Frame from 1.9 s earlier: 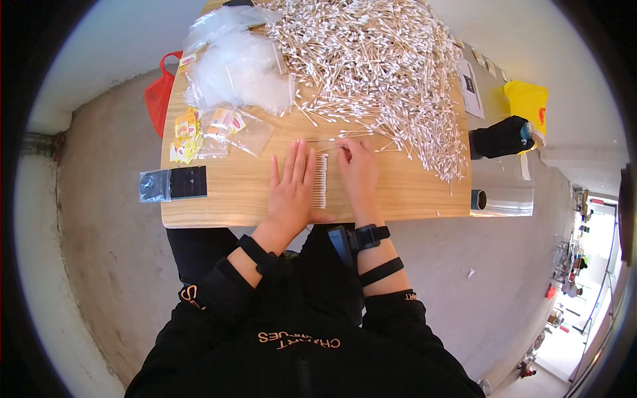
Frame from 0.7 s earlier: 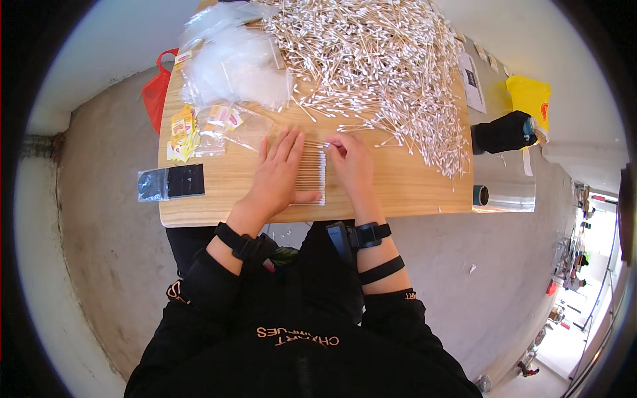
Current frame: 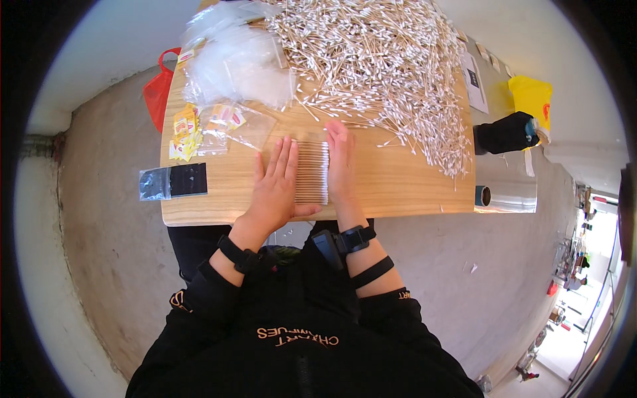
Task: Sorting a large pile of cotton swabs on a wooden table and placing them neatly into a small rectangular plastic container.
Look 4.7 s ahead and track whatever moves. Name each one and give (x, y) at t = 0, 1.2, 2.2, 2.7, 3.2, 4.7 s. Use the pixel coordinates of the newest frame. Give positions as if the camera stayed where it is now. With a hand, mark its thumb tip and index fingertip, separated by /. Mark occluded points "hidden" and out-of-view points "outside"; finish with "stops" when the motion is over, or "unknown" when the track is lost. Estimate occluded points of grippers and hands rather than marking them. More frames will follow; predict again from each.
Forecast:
left hand: (318, 210)/(292, 143) (304, 177)/(282, 134) (323, 167)/(300, 125) (326, 170)/(300, 122) (323, 174)/(299, 122) (316, 197)/(279, 136)
right hand: (341, 135)/(336, 123) (342, 125)/(342, 122) (322, 121)/(324, 119) (328, 136)/(329, 129) (331, 133)/(333, 131) (354, 138)/(345, 123)

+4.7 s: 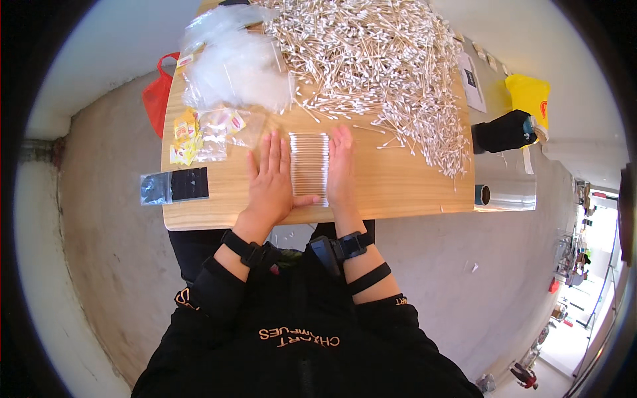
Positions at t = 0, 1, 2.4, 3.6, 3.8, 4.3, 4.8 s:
row of cotton swabs: (310, 186) (326, 198) (326, 198) (319, 202) (315, 201) (262, 208) (193, 186)
left hand: (317, 201)/(280, 140) (279, 182)/(260, 130) (309, 223)/(283, 168) (318, 240)/(305, 187) (315, 239)/(304, 185) (279, 231)/(261, 187) (232, 215)/(197, 171)

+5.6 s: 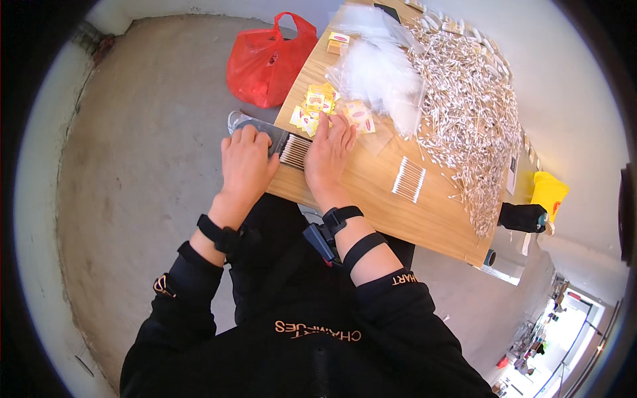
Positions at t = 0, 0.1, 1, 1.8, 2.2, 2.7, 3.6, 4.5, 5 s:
row of cotton swabs: (295, 151) (295, 151) (277, 145) stops
small yellow label card: hidden hidden hidden hidden (315, 102) (324, 110) (312, 140) (294, 149) (289, 151)
left hand: (273, 156)/(267, 140) (273, 155)/(265, 140) (249, 118)/(229, 111) (260, 123)/(259, 126) (247, 124)/(251, 125) (247, 124)/(251, 125) (245, 125)/(250, 132) (253, 127)/(256, 128) (257, 128)/(259, 132)
right hand: (320, 132)/(323, 112) (318, 132)/(321, 112) (298, 124)/(303, 105) (290, 134)/(304, 117) (317, 110)/(328, 93) (323, 116)/(326, 111) (314, 144)/(314, 128) (301, 152)/(306, 146) (297, 156)/(307, 149)

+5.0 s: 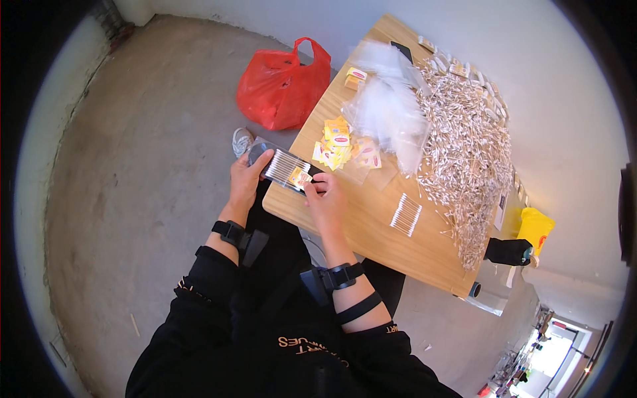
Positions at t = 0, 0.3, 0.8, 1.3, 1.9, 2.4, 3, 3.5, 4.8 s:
row of cotton swabs: (405, 216) (405, 216) (405, 216) (405, 216) (398, 224) (396, 227) (394, 228) (347, 204) (311, 183)
small yellow label card: (300, 178) (290, 174) (284, 169) stops
left hand: (270, 151)/(270, 155) (269, 152)/(269, 155) (234, 152)/(239, 151) (383, 241)/(401, 204) (385, 246)/(398, 212) (383, 247)/(394, 216) (377, 253)/(390, 210) (326, 224)/(341, 191) (268, 144)/(267, 146)
right hand: (305, 183)/(314, 177) (296, 178)/(309, 170) (378, 194)/(375, 193) (425, 235)/(428, 230) (425, 235)/(430, 229) (416, 223)/(419, 217) (414, 223)/(410, 209) (351, 199)/(361, 186) (338, 170)/(343, 150)

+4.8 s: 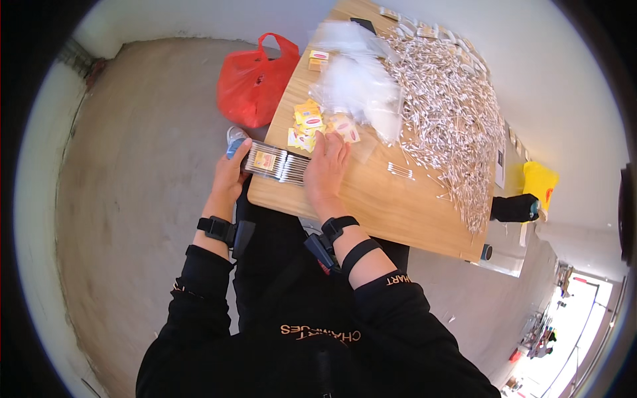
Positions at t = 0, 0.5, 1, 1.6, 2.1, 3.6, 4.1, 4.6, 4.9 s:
row of cotton swabs: (295, 169) (292, 168) (290, 168) (291, 167) (289, 167) (261, 157) (273, 161) stops
small bunch of cotton swabs: (400, 171) (400, 171) (400, 171) (400, 171) (400, 171) (400, 171) (400, 171) (394, 190) (388, 200)
left hand: (247, 141)/(248, 143) (249, 142)/(252, 143) (243, 151)/(222, 148) (280, 177)/(290, 150) (231, 136)/(214, 135) (248, 137)/(248, 138) (352, 185)/(353, 149) (389, 211)/(393, 176) (378, 225)/(387, 189)
right hand: (319, 151)/(320, 131) (313, 151)/(316, 133) (311, 150)/(311, 131) (308, 149)/(312, 131) (306, 147)/(309, 131) (283, 147)/(294, 134) (406, 188)/(408, 181) (400, 174)/(413, 163) (405, 163)/(414, 155)

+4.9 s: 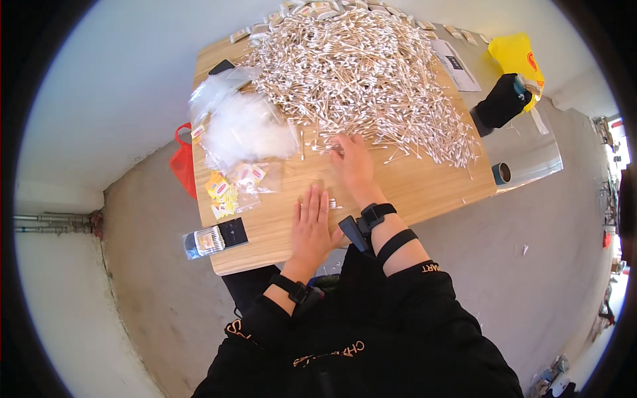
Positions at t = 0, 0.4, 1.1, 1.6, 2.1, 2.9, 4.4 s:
small bunch of cotton swabs: (329, 203) (327, 206) (332, 212) (334, 211) (333, 212) (324, 211) (330, 217)
left hand: (342, 229)/(325, 192) (339, 223)/(318, 190) (338, 230)/(327, 198) (339, 229)/(327, 197) (340, 229)/(325, 196) (335, 231)/(305, 184) (350, 240)/(315, 190)
right hand: (333, 153)/(337, 139) (336, 188)/(338, 172) (338, 166)/(340, 161) (342, 143)/(340, 140) (347, 135)/(346, 132) (360, 188)/(361, 182) (365, 189)/(365, 182)

